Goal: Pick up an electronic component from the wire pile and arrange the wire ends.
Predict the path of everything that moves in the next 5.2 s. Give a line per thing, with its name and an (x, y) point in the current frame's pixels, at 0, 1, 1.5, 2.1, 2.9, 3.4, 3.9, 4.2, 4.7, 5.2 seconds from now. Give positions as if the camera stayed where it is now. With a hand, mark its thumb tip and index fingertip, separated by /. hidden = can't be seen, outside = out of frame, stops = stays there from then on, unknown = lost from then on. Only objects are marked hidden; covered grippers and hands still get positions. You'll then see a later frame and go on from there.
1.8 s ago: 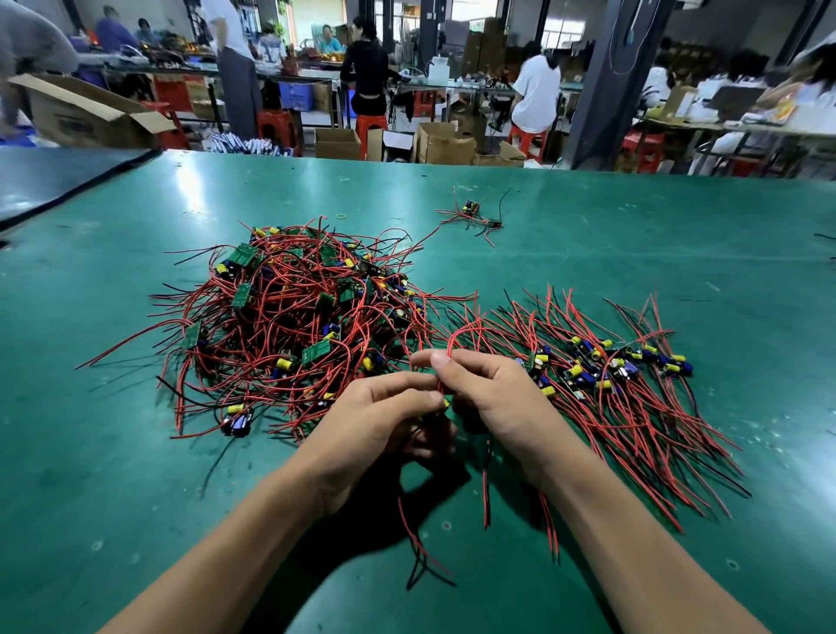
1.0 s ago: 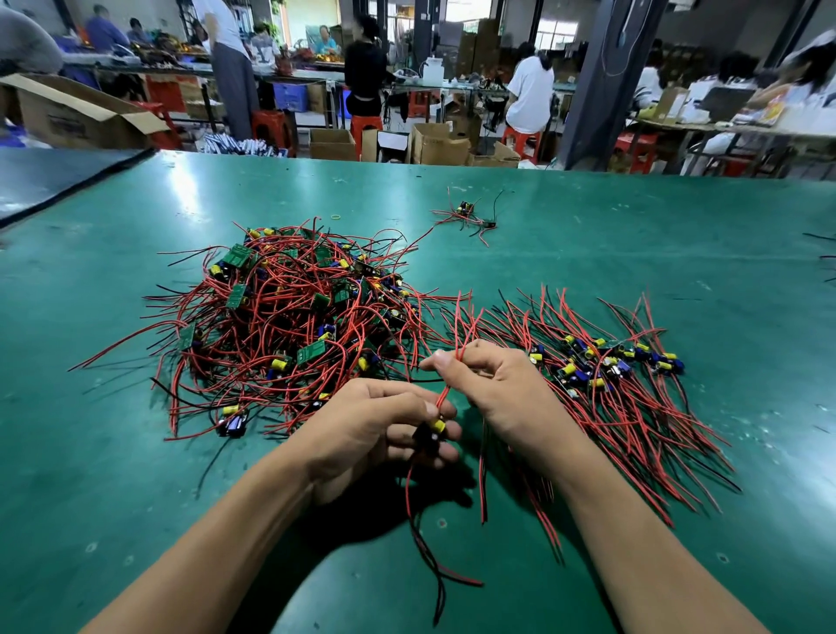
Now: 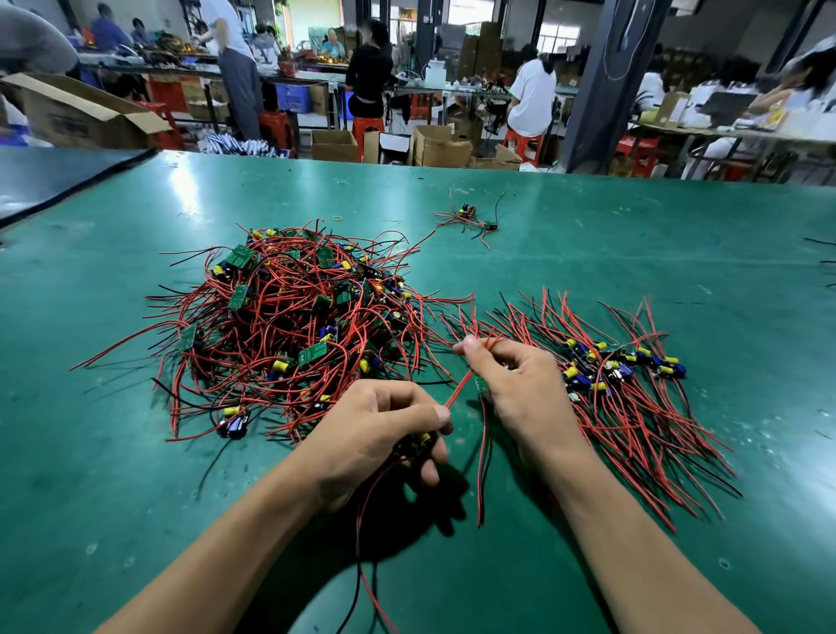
small circuit board with red and black wires: (415, 447) (405, 440) (418, 443) (390, 347) (442, 406) (437, 435) (437, 437) (429, 436) (424, 446) (399, 425)
left hand: (448, 414)/(444, 429) (445, 402)/(446, 427) (443, 410)/(449, 432) (377, 325)/(382, 329) (439, 398)/(449, 393) (447, 414)/(443, 418) (436, 413)/(442, 415) (438, 411)/(445, 430) (448, 401)/(456, 425) (436, 392)/(447, 416)
right hand: (466, 335)/(454, 353) (475, 331)/(460, 360) (507, 310)/(470, 343) (389, 385)/(405, 407) (437, 338)/(459, 409) (422, 371)/(447, 408) (420, 374)/(440, 397) (421, 372)/(426, 393) (450, 339)/(456, 371) (434, 353)/(427, 352)

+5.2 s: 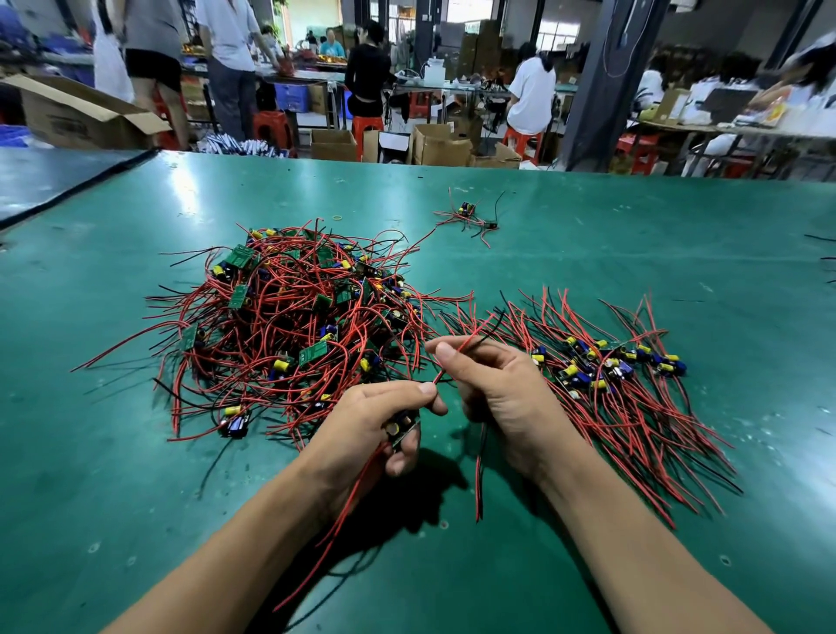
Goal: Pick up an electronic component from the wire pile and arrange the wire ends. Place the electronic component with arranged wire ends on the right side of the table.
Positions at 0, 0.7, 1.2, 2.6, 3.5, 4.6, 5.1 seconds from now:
small circuit board with red and black wires: (400, 424) (420, 456) (403, 428) (449, 387) hidden hidden hidden
left hand: (437, 390)/(448, 414) (449, 402)/(465, 423) (440, 389)/(447, 418) (406, 345)/(450, 376) (372, 369)/(351, 318) (379, 372)/(375, 326) (388, 375)/(370, 330)
right hand: (435, 352)/(428, 351) (489, 311)/(467, 337) (460, 331)/(442, 383) (417, 383)/(438, 329) (430, 389)/(430, 385) stops

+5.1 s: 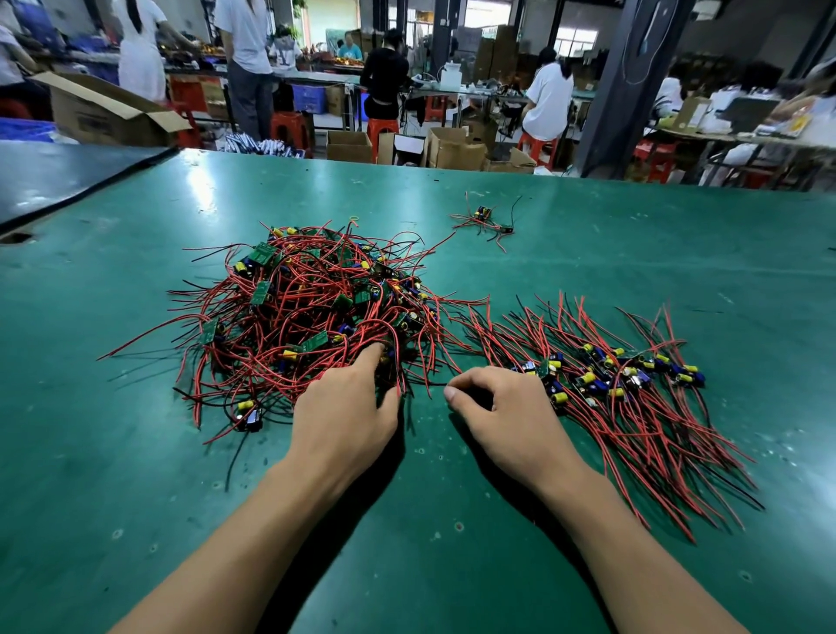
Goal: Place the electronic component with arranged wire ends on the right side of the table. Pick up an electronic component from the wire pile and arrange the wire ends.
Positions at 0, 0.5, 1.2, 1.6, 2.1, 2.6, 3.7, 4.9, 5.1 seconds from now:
small circuit board with red and black wires: (385, 374) (390, 381) (470, 359) (471, 358) (445, 390) (463, 393) (440, 435) (405, 424) (411, 422)
left hand: (404, 377)/(387, 331) (415, 384)/(390, 377) (448, 403)/(442, 343) (433, 366)/(434, 383) (445, 359)/(454, 376) (462, 396)/(474, 389) (466, 404)/(472, 420) (442, 387)/(448, 412) (448, 388)/(457, 412)
right hand: (448, 389)/(446, 391) (446, 388)/(445, 390) (478, 346)/(473, 341) (467, 349)/(465, 356) (438, 365)/(431, 378) (455, 355)/(464, 361) (512, 321)/(473, 350) (437, 362)/(414, 371) (464, 338)/(443, 347)

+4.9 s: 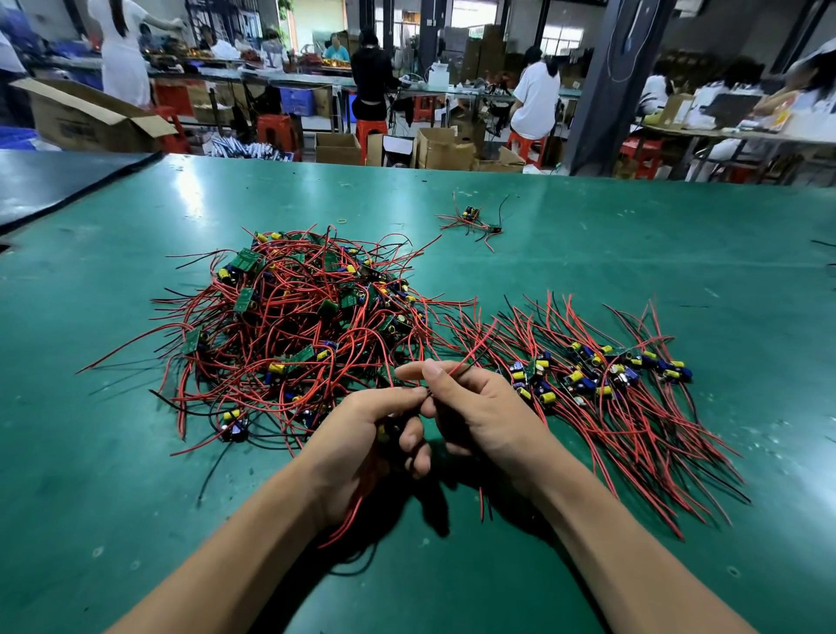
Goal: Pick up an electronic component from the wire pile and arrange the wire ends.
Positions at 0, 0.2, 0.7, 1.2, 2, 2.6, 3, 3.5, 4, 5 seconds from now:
small circuit board with red and black wires: (389, 429) (396, 427) (404, 433) (416, 392) (448, 353) (434, 407) (432, 429) (430, 454) (423, 438) (423, 447)
left hand: (429, 390)/(435, 415) (435, 391)/(444, 415) (444, 401)/(451, 429) (424, 362)/(438, 370) (423, 368)/(443, 372) (440, 389)/(423, 386) (457, 428)/(422, 421) (457, 419)/(464, 423) (449, 412)/(450, 419) (444, 408)/(446, 422)
right hand: (423, 365)/(401, 375) (450, 340)/(430, 350) (490, 326)/(479, 350) (459, 332)/(445, 361) (468, 336)/(472, 378) (424, 362)/(402, 386) (410, 390)/(421, 398) (435, 360)/(444, 373) (429, 368)/(420, 386) (425, 366)/(414, 398)

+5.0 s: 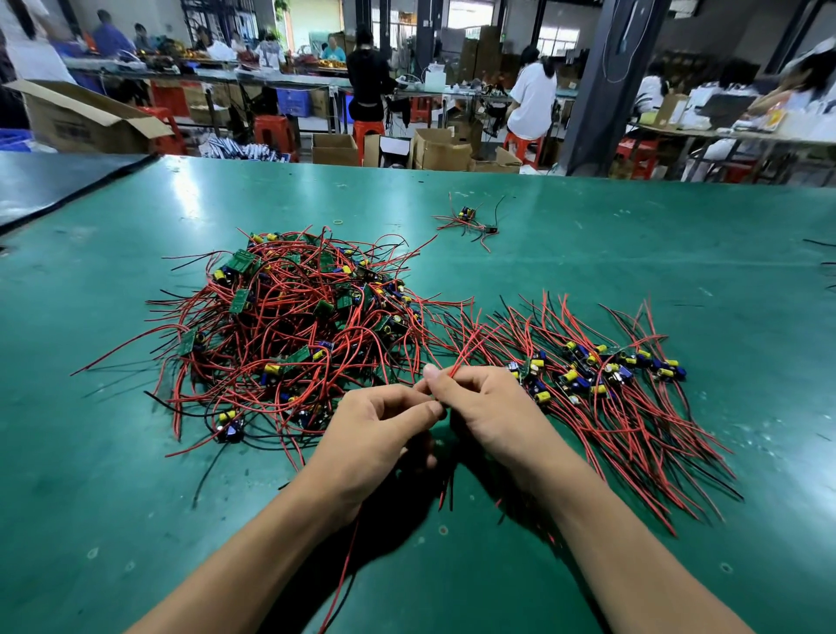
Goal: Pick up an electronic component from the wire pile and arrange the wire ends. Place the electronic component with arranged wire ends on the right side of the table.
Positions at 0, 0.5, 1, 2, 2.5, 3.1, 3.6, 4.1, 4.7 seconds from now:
small circuit board with red and black wires: (418, 447) (419, 450) (406, 444) (438, 449) (427, 393) (508, 363) stops
small circuit board with red and black wires: hidden hidden hidden hidden hidden (383, 379) (408, 375) (439, 367) (484, 339)
left hand: (439, 407)/(441, 422) (451, 405)/(450, 418) (435, 400)/(445, 411) (445, 419)/(464, 429) (402, 378)/(423, 362) (378, 401)/(386, 370) (400, 387)/(406, 373) (411, 378)/(416, 340) (428, 396)/(438, 383)
right hand: (419, 366)/(409, 398) (483, 326)/(481, 361) (418, 371)/(415, 392) (514, 302)/(477, 340) (417, 405)/(437, 376) (481, 360)/(486, 352) (436, 386)/(437, 374) (436, 366)/(431, 348) (484, 324)/(457, 348)

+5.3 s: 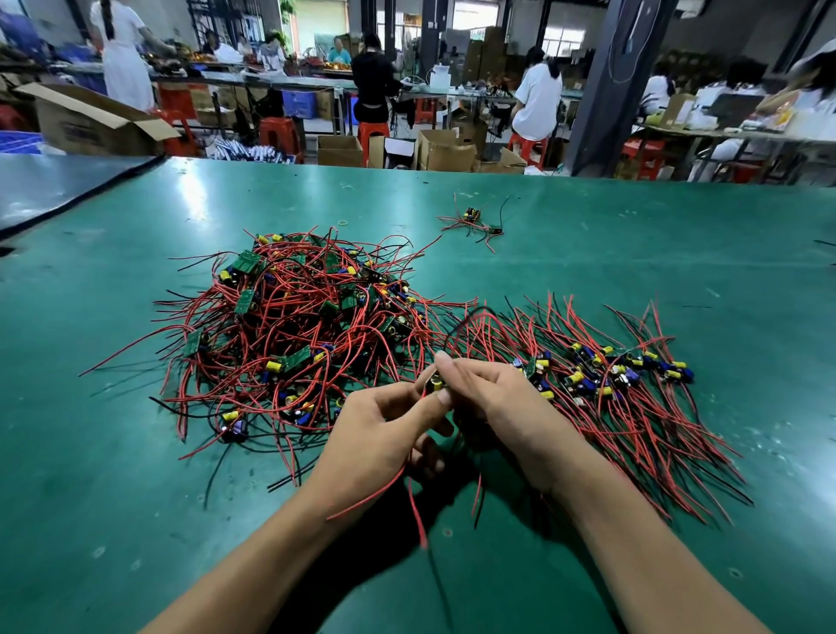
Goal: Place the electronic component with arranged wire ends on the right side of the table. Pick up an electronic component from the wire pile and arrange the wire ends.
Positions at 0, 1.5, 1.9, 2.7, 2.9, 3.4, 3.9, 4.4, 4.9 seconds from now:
small circuit board with red and black wires: (436, 384) (437, 427) (431, 433) (441, 451) (437, 454) (426, 443) (423, 449) (423, 451) (417, 438)
left hand: (456, 399)/(459, 413) (427, 411)/(451, 410) (447, 401)/(458, 414) (461, 429)/(465, 438) (455, 424)/(457, 433) (439, 403)/(446, 420) (444, 412)/(446, 426) (448, 416)/(448, 432) (441, 405)/(445, 423)
right hand: (432, 353)/(419, 394) (448, 363)/(441, 375) (427, 376)/(427, 384) (499, 322)/(476, 351) (505, 317)/(488, 344) (420, 366)/(407, 396) (481, 328)/(456, 357) (495, 322)/(471, 352) (443, 350)/(427, 383)

